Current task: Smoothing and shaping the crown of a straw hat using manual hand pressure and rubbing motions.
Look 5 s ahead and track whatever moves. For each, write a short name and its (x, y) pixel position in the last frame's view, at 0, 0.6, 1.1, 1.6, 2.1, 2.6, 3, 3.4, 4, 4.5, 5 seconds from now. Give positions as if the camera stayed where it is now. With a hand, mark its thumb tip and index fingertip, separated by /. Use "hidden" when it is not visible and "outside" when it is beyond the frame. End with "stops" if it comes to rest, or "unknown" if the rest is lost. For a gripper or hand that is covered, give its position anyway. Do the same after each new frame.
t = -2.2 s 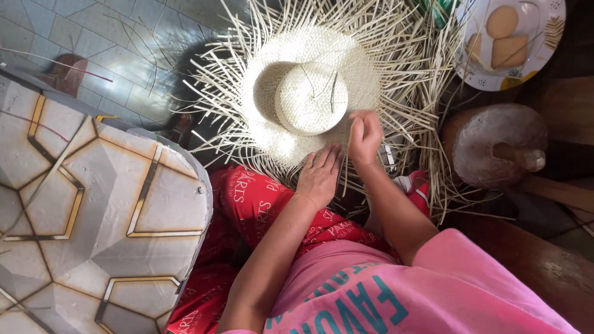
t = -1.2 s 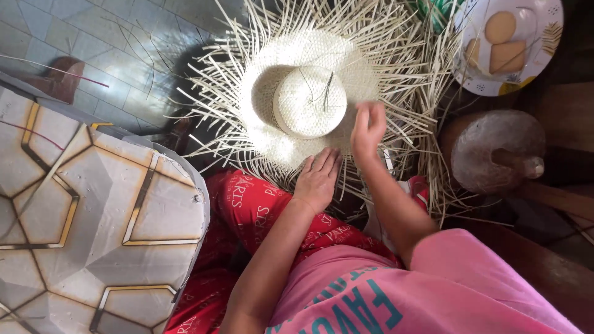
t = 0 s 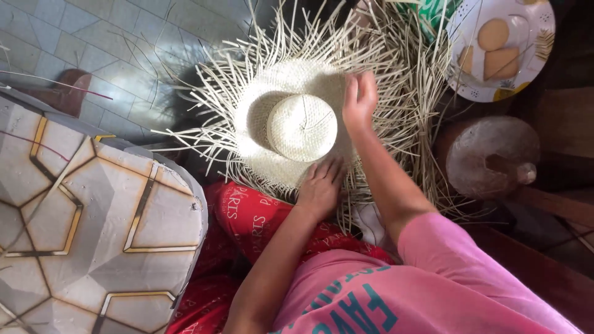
woven straw hat with frayed brim: (301, 125) (302, 125) (303, 121) (302, 121) (302, 118) (301, 127) (318, 99) (312, 99) (315, 105) (311, 107) (308, 112)
left hand: (344, 193)/(346, 166) (346, 192)/(346, 166) (344, 191)/(347, 164) (346, 188)/(347, 163) (343, 183)/(347, 162) (301, 157)/(272, 139) (310, 140)/(288, 101) (307, 185)/(316, 159) (295, 184)/(308, 165) (330, 177)/(340, 153) (322, 188)/(334, 164)
right hand: (354, 82)/(349, 85) (353, 77)/(349, 81) (348, 59)/(344, 63) (356, 86)/(352, 91) (360, 105)/(354, 108) (337, 128)/(328, 108) (356, 155)/(347, 147) (394, 126)/(391, 115) (373, 94)/(364, 93) (355, 132)/(347, 131) (358, 121)/(348, 123)

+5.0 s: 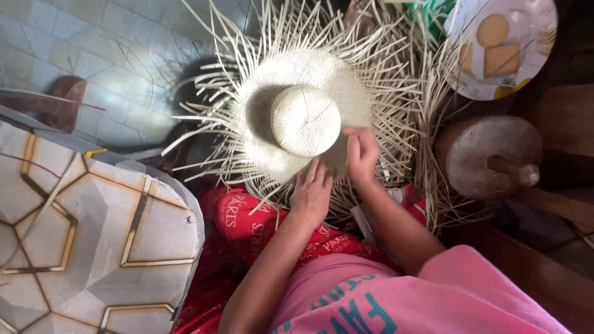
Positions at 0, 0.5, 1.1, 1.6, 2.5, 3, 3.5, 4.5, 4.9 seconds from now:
woven straw hat with frayed brim: (304, 118) (303, 118) (304, 120) (304, 120) (306, 119) (306, 116) (300, 126) stops
left hand: (321, 194)/(333, 169) (327, 195)/(333, 167) (333, 198)/(334, 169) (321, 201)/(340, 172) (319, 198)/(338, 170) (323, 197)/(340, 171) (332, 180)/(333, 166) (326, 193)/(331, 168) (322, 192)/(329, 167)
right hand: (355, 127)/(345, 129) (352, 112)/(344, 113) (356, 122)/(348, 126) (364, 110)/(358, 113) (364, 126)/(360, 130) (354, 116)/(348, 121) (353, 127)/(347, 132) (344, 87)/(342, 93) (348, 94)/(344, 98)

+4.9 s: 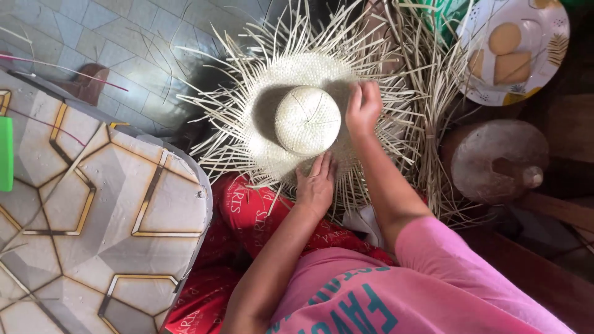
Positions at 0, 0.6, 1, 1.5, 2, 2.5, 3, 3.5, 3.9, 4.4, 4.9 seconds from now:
left hand: (325, 185)/(334, 161) (323, 185)/(334, 161) (323, 184)/(334, 160) (323, 185)/(335, 162) (324, 183)/(335, 161) (334, 174)/(342, 155) (333, 180)/(343, 158) stops
right hand: (357, 89)/(353, 94) (366, 89)/(359, 93) (365, 101)/(358, 104) (362, 93)/(356, 98) (352, 112)/(346, 116) (359, 111)/(353, 116) (355, 64)/(350, 69) (353, 68)/(347, 75) (349, 117)/(342, 121) (353, 110)/(347, 115) (358, 105)/(352, 110)

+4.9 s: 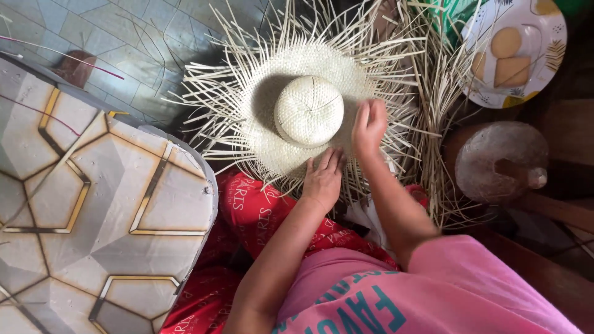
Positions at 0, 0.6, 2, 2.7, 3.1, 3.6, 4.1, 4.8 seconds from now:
left hand: (333, 180)/(345, 156) (333, 179)/(347, 155) (345, 175)/(348, 156) (340, 179)/(348, 159) (341, 179)/(347, 158) (335, 181)/(344, 162) stops
right hand: (366, 103)/(360, 108) (371, 109)/(362, 114) (363, 122)/(357, 128) (362, 103)/(356, 107) (366, 122)/(360, 127) (372, 88)/(365, 91) (363, 128)/(356, 133) (363, 102)/(358, 105)

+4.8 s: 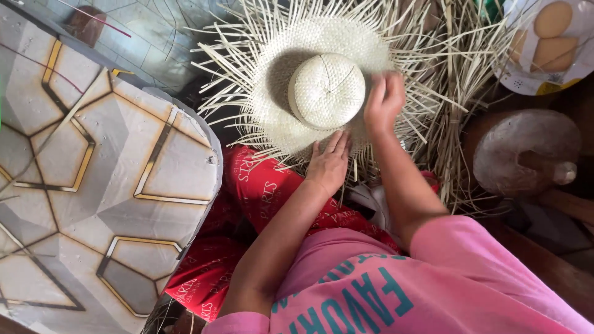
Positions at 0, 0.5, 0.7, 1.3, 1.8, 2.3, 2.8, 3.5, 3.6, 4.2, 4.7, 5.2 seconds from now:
left hand: (342, 163)/(350, 143) (342, 163)/(351, 143) (338, 163)/(353, 141) (351, 160)/(360, 140) (344, 160)/(358, 139) (338, 148)/(343, 135) (347, 169)/(359, 143) (344, 162)/(360, 139) (344, 166)/(360, 140) (352, 162)/(360, 141) (349, 163)/(360, 142) (346, 163)/(360, 142)
right hand: (380, 77)/(374, 81) (377, 99)/(368, 104) (386, 49)/(378, 53) (382, 110)/(374, 112) (387, 80)/(380, 86) (400, 43)/(393, 50) (376, 69)/(371, 74) (385, 48)/(377, 57) (385, 46)/(377, 53) (388, 86)/(380, 91) (381, 103)/(372, 108) (381, 106)/(373, 110)

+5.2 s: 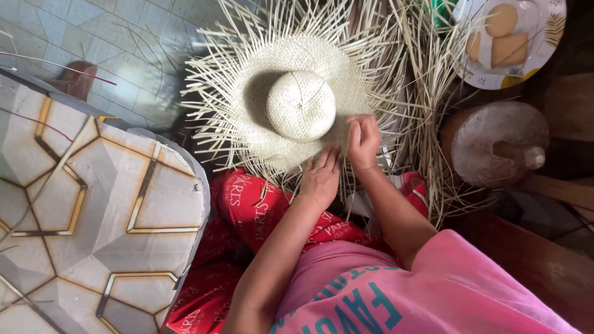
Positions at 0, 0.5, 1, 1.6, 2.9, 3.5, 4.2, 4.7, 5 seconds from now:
left hand: (333, 175)/(343, 152) (333, 176)/(342, 152) (332, 175)/(343, 153) (331, 176)/(342, 155) (337, 174)/(342, 154) (259, 121)/(257, 115) (250, 107)/(253, 113) (264, 114)/(267, 116) (264, 112)/(263, 116)
right hand: (355, 117)/(348, 122) (353, 112)/(346, 117) (345, 108)/(338, 112) (348, 115)/(341, 120) (349, 90)/(344, 95) (353, 68)/(345, 70) stops

